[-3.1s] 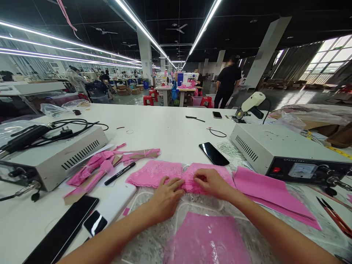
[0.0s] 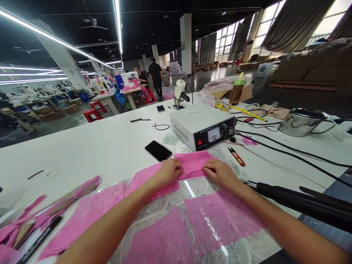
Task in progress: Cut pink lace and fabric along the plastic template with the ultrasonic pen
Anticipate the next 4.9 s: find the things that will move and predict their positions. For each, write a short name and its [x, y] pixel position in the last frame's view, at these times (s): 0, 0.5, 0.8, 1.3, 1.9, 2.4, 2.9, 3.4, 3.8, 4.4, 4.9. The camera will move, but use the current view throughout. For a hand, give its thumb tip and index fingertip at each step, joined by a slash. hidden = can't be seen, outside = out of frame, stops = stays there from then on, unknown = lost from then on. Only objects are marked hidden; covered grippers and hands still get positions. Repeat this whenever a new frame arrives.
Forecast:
plain pink fabric piece: [194, 164] [195, 164] [208, 189] [220, 213] [220, 212] [219, 214] [241, 210] stops
plain pink fabric piece: hidden hidden hidden hidden hidden hidden [207, 224] [185, 234] [190, 234] [186, 220] [186, 216]
left hand: [187, 171]/[185, 165] [187, 166]/[186, 162] [189, 189]/[191, 195] [201, 230]/[202, 241] [199, 229]/[199, 240] [202, 236]/[203, 243] [177, 228]/[190, 235] outside outside [129, 260]/outside [130, 256]/outside
right hand: [204, 167]/[203, 173] [208, 165]/[205, 169] [227, 188]/[221, 190] [259, 223]/[248, 222] [256, 203]/[254, 209] [256, 209]/[260, 220] [186, 223]/[186, 232] [183, 259]/outside outside outside outside

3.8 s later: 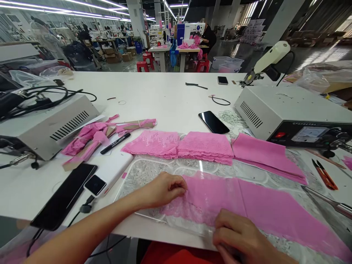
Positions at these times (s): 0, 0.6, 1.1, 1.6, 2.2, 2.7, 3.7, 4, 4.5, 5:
plain pink fabric piece: [281, 216] [281, 216] [281, 216] [281, 216] [281, 216] [281, 216] [252, 202] stops
plain pink fabric piece: [211, 197] [212, 186] [212, 183] [210, 183] [202, 186] [192, 195] [190, 198] [190, 198] hidden hidden
left hand: [183, 191]/[187, 196] [182, 182]/[183, 189] [182, 180]/[183, 186] [181, 182]/[181, 187] [182, 184]/[180, 192] [171, 198]/[172, 206] [191, 193]/[206, 190] [244, 198]/[268, 200] [238, 198]/[256, 197] [242, 198]/[265, 199]
right hand: [216, 232]/[211, 244] [205, 206]/[196, 208] [194, 195]/[190, 200] [196, 195]/[192, 200] [244, 216]/[237, 217] [239, 210]/[233, 215] [331, 230]/[315, 217] [333, 224]/[319, 211] [326, 219]/[319, 222] [324, 217]/[320, 218]

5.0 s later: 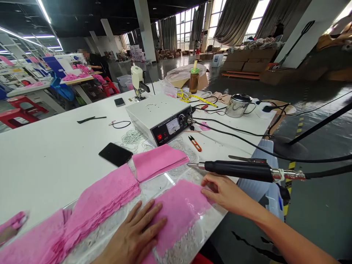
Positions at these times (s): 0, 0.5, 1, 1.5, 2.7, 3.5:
plain pink fabric piece: [179, 210] [180, 209] [179, 207] [192, 200] stops
black ultrasonic cutting pen: [239, 169] [239, 169] [239, 169] [233, 181] [238, 168] [310, 204]
left hand: [155, 237]/[169, 218] [155, 235]/[168, 217] [158, 232]/[170, 216] [198, 220]/[209, 198] [204, 228]/[212, 200] [207, 230]/[214, 201]
right hand: [202, 189]/[203, 190] [200, 185]/[203, 190] [211, 188]/[210, 187] [226, 183]/[232, 164] [225, 158]/[229, 153] [292, 192]/[279, 183]

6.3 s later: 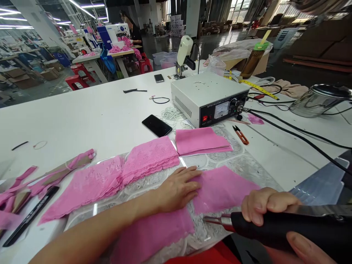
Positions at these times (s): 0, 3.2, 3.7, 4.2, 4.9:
black ultrasonic cutting pen: [294, 229] [269, 230] [271, 240] [273, 253] [287, 261]
left hand: [198, 192]/[201, 190] [189, 173]/[188, 176] [174, 239]/[184, 224] [158, 248]/[176, 236] [163, 242]/[181, 229]
right hand: [291, 229]/[271, 216] [271, 236]/[262, 228] unknown

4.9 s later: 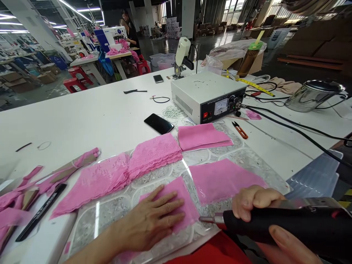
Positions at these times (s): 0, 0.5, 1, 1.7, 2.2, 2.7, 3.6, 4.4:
black ultrasonic cutting pen: [286, 226] [274, 223] [265, 220] hidden hidden [187, 204] [205, 187] [240, 184]
left hand: [171, 230]/[188, 217] [171, 232]/[186, 219] [173, 232]/[186, 222] [163, 232]/[176, 221] [135, 240]/[142, 231] [138, 213]/[140, 212] [143, 197]/[143, 201] [141, 238]/[151, 219]

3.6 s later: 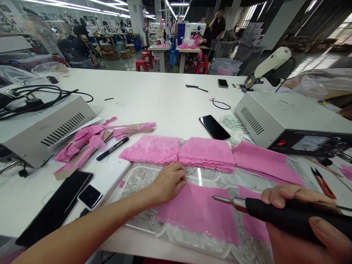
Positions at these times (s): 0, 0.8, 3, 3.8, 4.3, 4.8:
black ultrasonic cutting pen: [297, 218] outside [201, 240] [197, 239] [204, 224] [245, 209]
left hand: [183, 180]/[184, 184] [178, 212]/[191, 203] [145, 215]/[162, 218] [145, 215]/[161, 219] [141, 217]/[161, 217] [145, 215]/[165, 214]
right hand: [308, 219]/[305, 203] [349, 237]/[340, 217] [200, 239]/[197, 221] [194, 233]/[191, 224] [199, 219]/[196, 207] [232, 197]/[229, 186]

